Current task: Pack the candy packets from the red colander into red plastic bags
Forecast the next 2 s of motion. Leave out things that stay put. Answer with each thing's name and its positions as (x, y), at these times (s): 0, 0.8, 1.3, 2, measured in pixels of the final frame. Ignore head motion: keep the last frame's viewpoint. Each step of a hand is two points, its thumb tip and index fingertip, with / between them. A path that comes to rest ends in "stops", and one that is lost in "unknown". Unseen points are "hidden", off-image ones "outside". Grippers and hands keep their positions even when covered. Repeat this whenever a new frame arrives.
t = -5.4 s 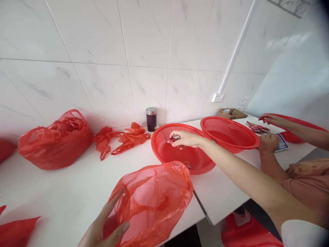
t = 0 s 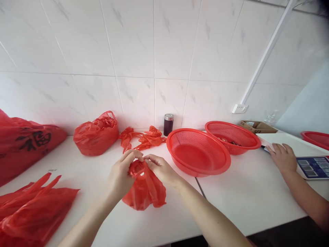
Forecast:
red plastic bag: (144, 187) (141, 194) (144, 183) (142, 182)
left hand: (139, 166)/(143, 163) (133, 175)/(134, 178) (139, 168)/(136, 170) (112, 174)/(114, 176)
right hand: (144, 160)/(140, 163) (147, 174)/(151, 173) (154, 166)/(155, 166) (162, 161)/(161, 163)

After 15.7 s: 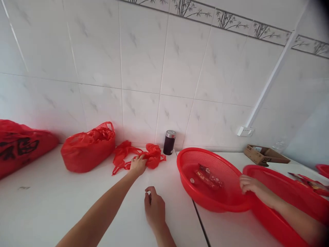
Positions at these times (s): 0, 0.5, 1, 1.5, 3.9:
red plastic bag: (147, 160) (130, 189) (147, 214) (145, 233) outside
handful of red candy packets: (208, 177) (208, 177) (208, 177) (208, 177) (190, 174)
left hand: (150, 162)/(149, 157) (122, 181)/(127, 186) (117, 206)/(115, 196) (130, 216)/(136, 211) outside/(130, 223)
right hand: (148, 195)/(145, 194) (149, 192)/(151, 183) (171, 226)/(166, 213) outside/(150, 233) (187, 181)/(180, 169)

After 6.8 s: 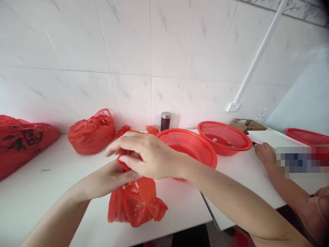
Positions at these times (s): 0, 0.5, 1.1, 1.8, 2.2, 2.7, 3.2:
red plastic bag: (135, 199) (128, 196) (136, 204) (136, 195) (142, 194) (139, 196) (143, 193)
left hand: (141, 173)/(140, 174) (134, 166)/(134, 179) (125, 176)/(135, 166) (119, 189)/(124, 183) (140, 172)/(142, 175) (136, 171)/(138, 178) (140, 171)/(140, 172)
right hand: (128, 155)/(109, 160) (135, 178)/(134, 170) (133, 177)/(132, 180) (142, 202)/(153, 191) (156, 193)/(157, 190) (161, 198)/(163, 198) (162, 194)/(159, 196)

